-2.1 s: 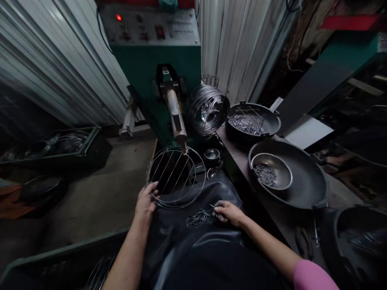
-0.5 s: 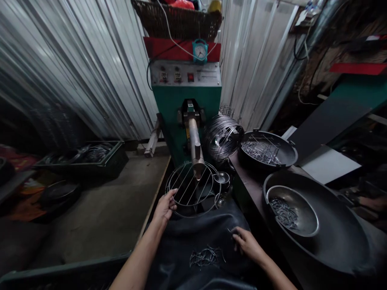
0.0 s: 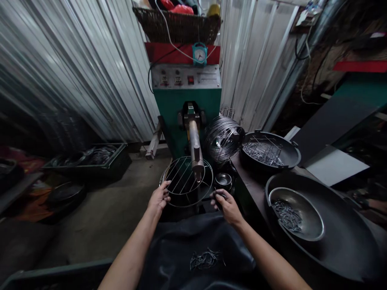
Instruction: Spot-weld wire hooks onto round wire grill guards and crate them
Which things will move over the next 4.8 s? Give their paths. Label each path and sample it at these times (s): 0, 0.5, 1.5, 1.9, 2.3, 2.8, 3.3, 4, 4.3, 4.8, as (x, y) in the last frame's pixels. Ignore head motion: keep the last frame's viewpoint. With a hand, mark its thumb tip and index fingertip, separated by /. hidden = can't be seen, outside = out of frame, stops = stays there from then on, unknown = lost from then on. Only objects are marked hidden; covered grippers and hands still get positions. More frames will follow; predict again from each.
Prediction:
right hand: (216, 194)/(214, 195) (202, 193)/(201, 194) (201, 187)/(200, 187) (200, 187)/(200, 188) (227, 200)/(225, 197) (235, 237)/(229, 232) (234, 232)/(234, 232) (202, 193)/(201, 193) (202, 192)/(201, 192) (201, 187)/(200, 187)

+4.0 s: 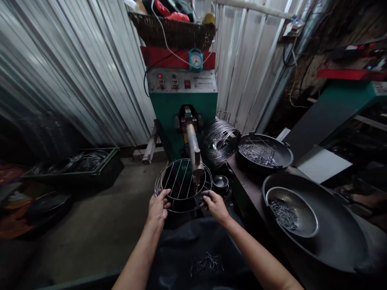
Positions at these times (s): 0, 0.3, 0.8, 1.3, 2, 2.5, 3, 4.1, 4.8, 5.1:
left hand: (171, 190)/(162, 194) (171, 189)/(162, 192) (171, 186)/(162, 191) (161, 181)/(163, 189) (167, 187)/(160, 193) (171, 186)/(163, 192) (173, 183)/(166, 188) (176, 185)/(168, 190) stops
right hand: (202, 196)/(201, 196) (202, 196)/(201, 195) (201, 190)/(200, 190) (217, 194)/(214, 191) (216, 204)/(214, 201) (200, 198)/(199, 197) (201, 193)/(200, 192) (202, 196)/(199, 194) (199, 193)/(197, 194) (199, 191)/(198, 193)

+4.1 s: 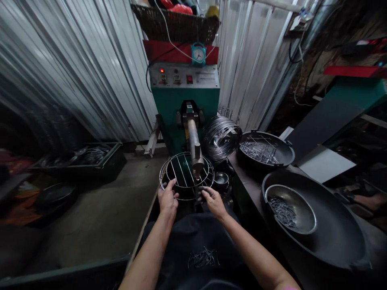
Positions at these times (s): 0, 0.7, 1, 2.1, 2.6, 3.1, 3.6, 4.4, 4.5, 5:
pile of wire hooks: (203, 258) (203, 258) (203, 258) (203, 258) (196, 262) (197, 261) (201, 259) (204, 255) (205, 253) (207, 251)
left hand: (176, 179)/(168, 184) (176, 178)/(169, 183) (177, 177)/(169, 184) (163, 177)/(167, 184) (159, 222)/(162, 216) (187, 236)/(190, 230) (202, 264)/(203, 246) (202, 248)/(202, 256) (204, 248)/(205, 255) (209, 262)/(209, 258)
right hand: (201, 190)/(198, 189) (198, 188)/(196, 189) (198, 186)/(197, 188) (206, 216)/(204, 212) (206, 263)/(205, 261) (206, 266)/(207, 268) (207, 266)/(209, 269) (206, 250)/(203, 251) (204, 249)/(200, 258) (205, 246)/(202, 250)

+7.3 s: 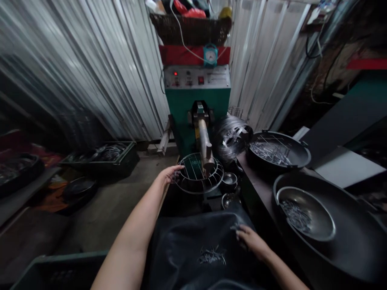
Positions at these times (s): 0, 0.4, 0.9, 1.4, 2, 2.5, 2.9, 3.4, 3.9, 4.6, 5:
small bunch of wire hooks: (235, 228) (241, 226) (223, 200) (210, 188) (210, 184) (210, 182) (232, 202) (236, 210) (225, 193) (211, 186) (210, 186)
right hand: (237, 232)/(233, 231) (237, 229)/(239, 229) (225, 200)/(224, 199) (208, 190)/(209, 191) (210, 185)/(210, 185) (209, 182)/(210, 183) (232, 204)/(230, 204) (234, 213)/(233, 211) (228, 194)/(227, 194) (211, 186)/(210, 187) (211, 189)/(209, 189)

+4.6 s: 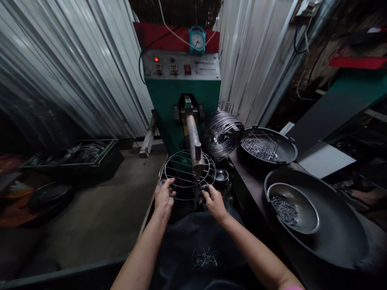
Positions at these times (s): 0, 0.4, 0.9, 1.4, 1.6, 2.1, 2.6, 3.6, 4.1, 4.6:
small bunch of wire hooks: (203, 189) (202, 189) (202, 188) (201, 185) (202, 184) (223, 193) (227, 212) (201, 189) (200, 185) (223, 202)
left hand: (174, 178)/(167, 182) (174, 179)/(167, 182) (175, 178)/(167, 181) (175, 176)/(169, 181) (175, 176)/(169, 182) (163, 173)/(163, 179) (168, 177)/(161, 181) (175, 178)/(167, 182) (176, 175)/(167, 182) unknown
right hand: (203, 190)/(202, 190) (203, 192)/(201, 192) (202, 189)/(201, 190) (201, 185)/(200, 186) (202, 186)/(201, 187) (221, 197)/(218, 197) (226, 216)/(226, 214) (200, 190)/(199, 190) (200, 186)/(200, 187) (221, 203)/(220, 207)

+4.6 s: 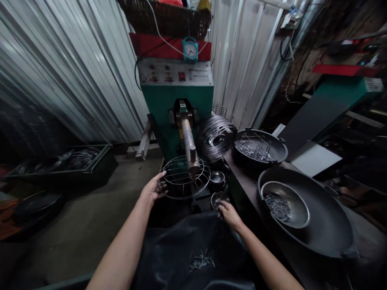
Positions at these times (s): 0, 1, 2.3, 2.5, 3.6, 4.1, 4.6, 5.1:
round wire grill guard: (182, 176) (183, 177) (183, 178) (181, 179) (177, 180) (179, 183) (183, 180) (180, 176)
small bunch of wire hooks: (218, 202) (197, 189) (226, 213) (226, 213) (226, 221) (229, 224) (212, 198) (195, 188)
right hand: (216, 204)/(215, 207) (197, 192)/(195, 192) (227, 219)/(223, 220) (226, 217)/(223, 219) (226, 225)/(226, 224) (227, 230)/(231, 230) (215, 201)/(213, 200) (196, 191)/(194, 192)

